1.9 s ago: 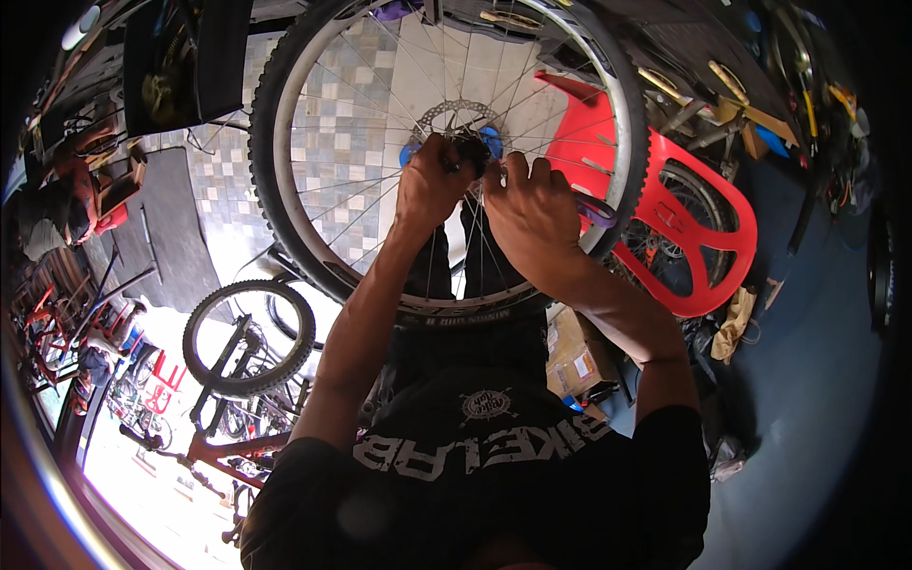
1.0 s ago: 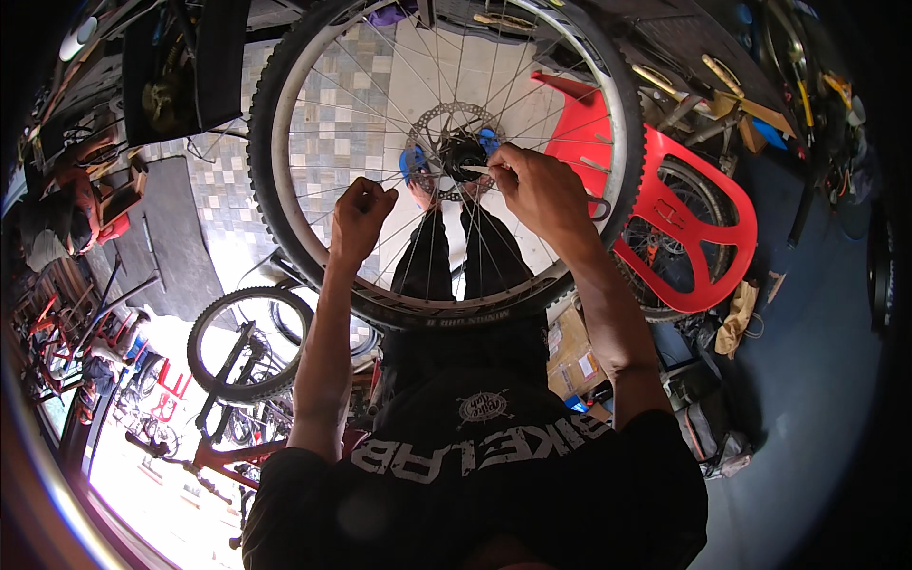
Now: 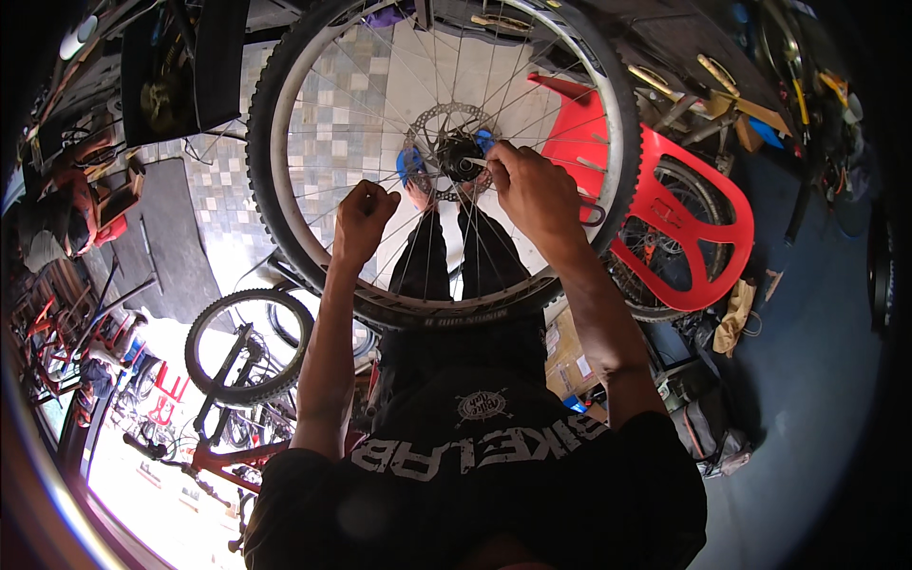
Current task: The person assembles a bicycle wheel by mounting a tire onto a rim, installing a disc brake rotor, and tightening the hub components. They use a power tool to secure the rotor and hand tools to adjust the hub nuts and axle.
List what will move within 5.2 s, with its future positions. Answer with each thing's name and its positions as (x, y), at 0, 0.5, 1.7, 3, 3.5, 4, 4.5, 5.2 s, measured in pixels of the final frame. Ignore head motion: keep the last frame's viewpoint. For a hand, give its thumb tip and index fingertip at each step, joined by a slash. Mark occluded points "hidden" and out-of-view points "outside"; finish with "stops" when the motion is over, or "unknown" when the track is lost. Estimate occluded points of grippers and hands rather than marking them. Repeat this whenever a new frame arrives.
bicycle wheel with Maxxis tire and disc rotor: (445, 148) (444, 148) (444, 164) (526, 125) (459, 174) (459, 158) stops
left hand: (395, 196)/(383, 204) (401, 192)/(389, 200) (239, 171)/(259, 163) (74, 134)/(145, 85) (257, 132)/(285, 133) (256, 122)/(260, 130) (464, 215)/(468, 166) (449, 205)/(461, 182)
right hand: (495, 165)/(501, 162) (491, 175)/(496, 171) (634, 176)/(615, 177) (717, 272)/(702, 232) (631, 219)/(621, 211) (627, 206)/(635, 204) (463, 231)/(470, 222) (485, 171)/(493, 168)

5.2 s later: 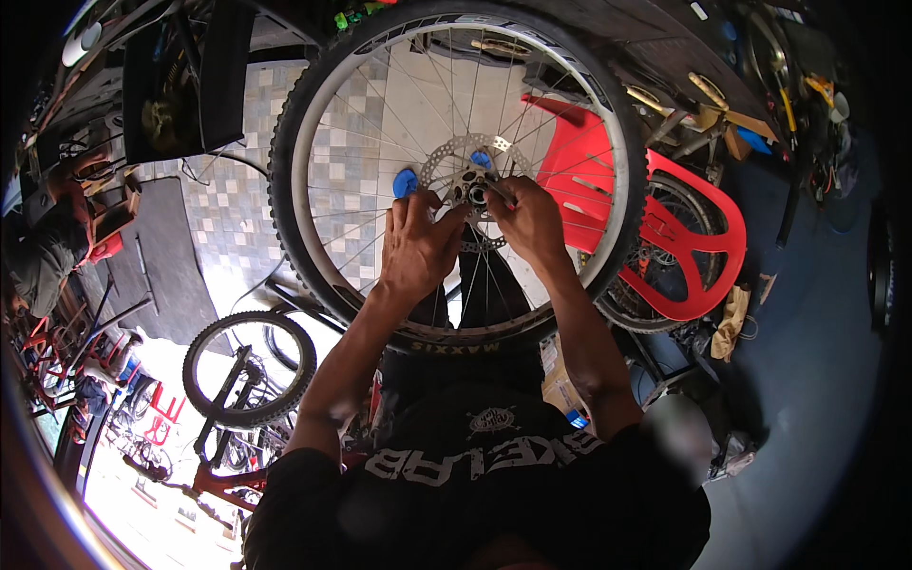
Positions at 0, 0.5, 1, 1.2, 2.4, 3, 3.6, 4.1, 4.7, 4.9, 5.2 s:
bicycle wheel with Maxxis tire and disc rotor: (462, 180) (460, 180) (460, 181) (461, 180) (457, 181) (458, 180) (461, 178) (468, 178) (482, 184) stops
thin silver metal pick tool: (497, 187) (495, 190) (496, 224) (494, 233) (491, 235) (495, 228) (498, 216) (585, 115) (672, 13) stops
left hand: (455, 229)/(467, 205) (475, 233)/(478, 199) (472, 231)/(479, 197) (467, 231)/(473, 201) (462, 236)/(474, 197) (460, 229)/(475, 199) (461, 224)/(473, 197) (471, 196)/(467, 139) (466, 191)/(458, 153) (425, 195)/(421, 192) (407, 201)/(397, 207)
right hand: (489, 194)/(495, 191) (488, 194)/(497, 190) (496, 213)/(493, 192) (494, 218)/(490, 195) (491, 225)/(478, 189) (498, 222)/(484, 191) (500, 213)/(493, 192) (568, 215)/(572, 194) (720, 46)/(716, 29) (701, 30)/(700, 20) outside

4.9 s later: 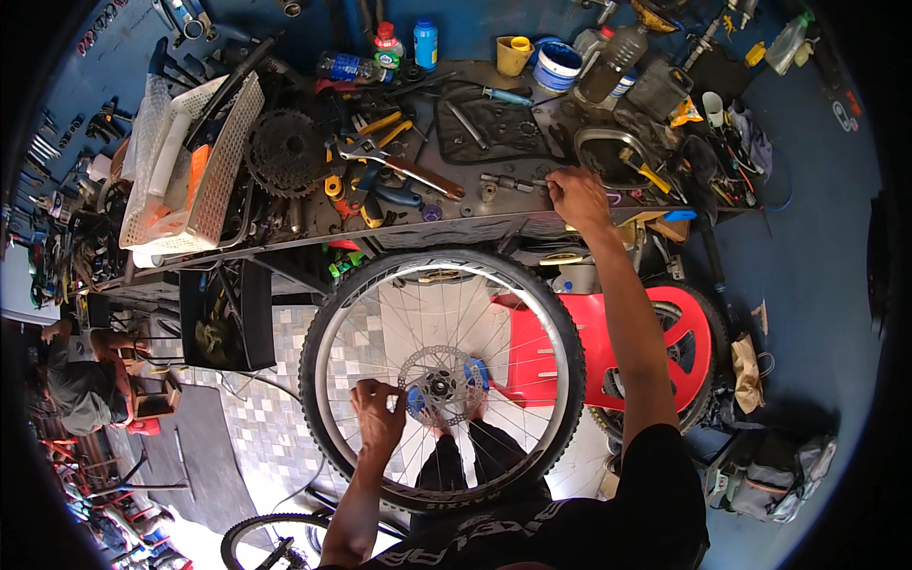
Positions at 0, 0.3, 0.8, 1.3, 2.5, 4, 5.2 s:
bicycle wheel with Maxxis tire and disc rotor: (442, 380) (442, 380) (441, 380) (436, 384) (363, 350) (362, 309) (362, 309)
metal hub axle: (467, 124) (467, 124) (467, 124) (467, 124) (467, 124) (425, 142) (403, 201)
left hand: (404, 396)/(400, 394) (392, 402)/(386, 406) (343, 400)/(304, 379) (303, 393)/(311, 404) (347, 353)/(342, 344) (432, 152)/(427, 154) (422, 200)/(405, 193)
right hand: (553, 186)/(550, 178) (531, 163)/(531, 157) (515, 194)/(524, 186) (567, 334)/(570, 339) (571, 372)/(581, 366) (440, 165)/(443, 147) (524, 164)/(518, 150)

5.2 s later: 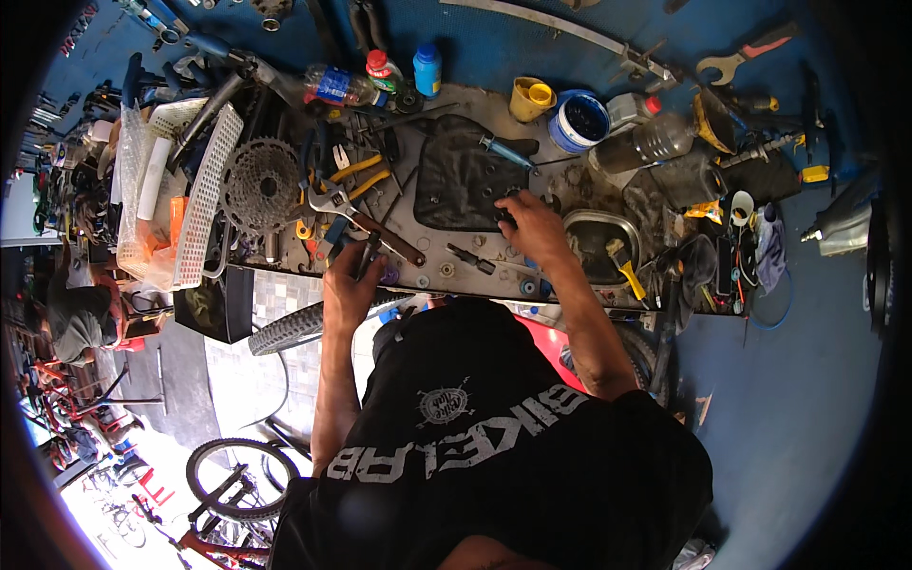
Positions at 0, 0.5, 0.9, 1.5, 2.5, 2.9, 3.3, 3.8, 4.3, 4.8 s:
metal hub axle: (366, 256) (392, 228) (399, 223) (419, 207) (428, 205) (424, 195) (432, 200) (439, 188) (441, 168) (437, 144)
small black axle nut: (506, 217) (487, 193) (472, 194) (450, 196) (460, 198) (452, 184) (459, 191) (466, 177) (469, 155) (461, 130)
left hand: (383, 260)/(371, 245) (408, 234)/(394, 222) (418, 220)/(408, 203) (427, 216)/(422, 198) (433, 216)/(430, 194) (430, 207)/(425, 183) (436, 212)/(431, 188) (442, 198)/(436, 171) (453, 178)/(446, 153) (450, 158)/(442, 133)
right hand: (505, 224)/(503, 208) (490, 210)/(483, 189) (474, 212)/(467, 186) (465, 208)/(452, 180) (460, 196)/(467, 190) (469, 223)/(461, 174) (490, 197)/(490, 114) (503, 181)/(496, 124) (514, 159)/(515, 102) (516, 139)/(514, 94)

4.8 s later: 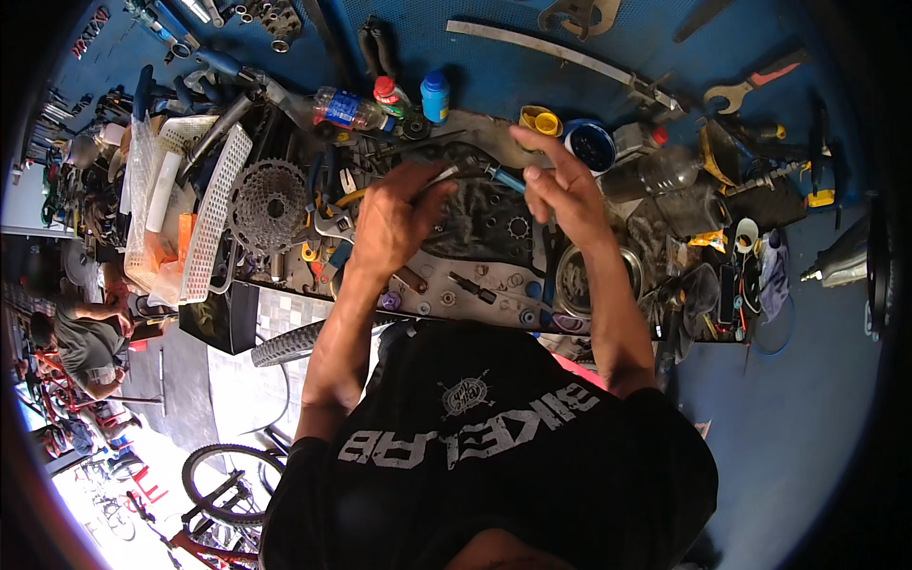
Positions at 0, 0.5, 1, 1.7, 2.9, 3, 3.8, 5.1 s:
metal hub axle: (440, 177) (453, 189) (408, 165) (418, 227) (441, 244) (441, 244) (455, 230) (450, 237)
small black axle nut: (465, 164) (481, 179) (421, 148) (434, 210) (467, 232) (468, 232) (479, 218) (474, 219)
left hand: (453, 191)/(445, 166) (457, 201)/(454, 178) (420, 178)/(413, 164) (426, 234)/(418, 223) (451, 257)/(445, 235) (452, 256)/(446, 235) (468, 243)/(459, 220) (470, 237)/(460, 200)
right hand: (519, 174)/(519, 127) (524, 176)/(516, 126) (494, 204)/(491, 182) (492, 216)/(492, 201) (485, 220)/(479, 233) (484, 219)/(478, 233) (483, 233)/(482, 203) (470, 238)/(465, 207)

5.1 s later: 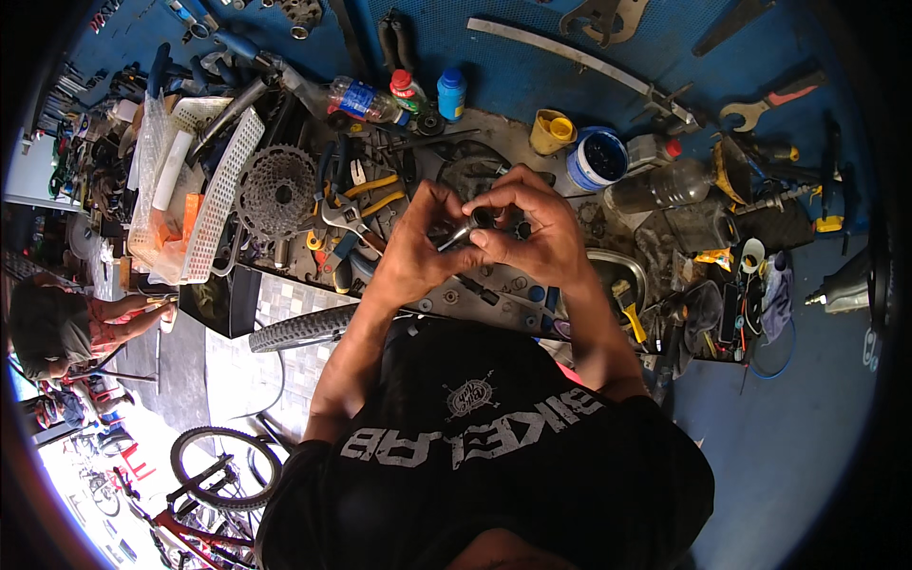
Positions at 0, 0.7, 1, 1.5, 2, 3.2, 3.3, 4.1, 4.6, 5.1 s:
metal hub axle: (457, 235) (470, 225) (467, 241) (475, 223) (475, 229) (469, 217) stops
small black axle nut: (483, 218) (494, 208) (496, 204) (497, 205) (505, 196) (501, 208) stops
left hand: (477, 236)/(469, 198) (482, 229)/(482, 213) (480, 231)/(485, 224) (481, 215)/(487, 213) (488, 225)/(485, 227) (479, 230)/(467, 207) stops
right hand: (478, 237)/(474, 205) (486, 226)/(482, 199) (489, 222)/(487, 196) (494, 223)/(491, 198) (498, 216)/(502, 192) (493, 211)/(510, 201) (496, 208)/(512, 202) (501, 203)/(506, 202) (497, 211)/(505, 194) (490, 214)/(507, 209)

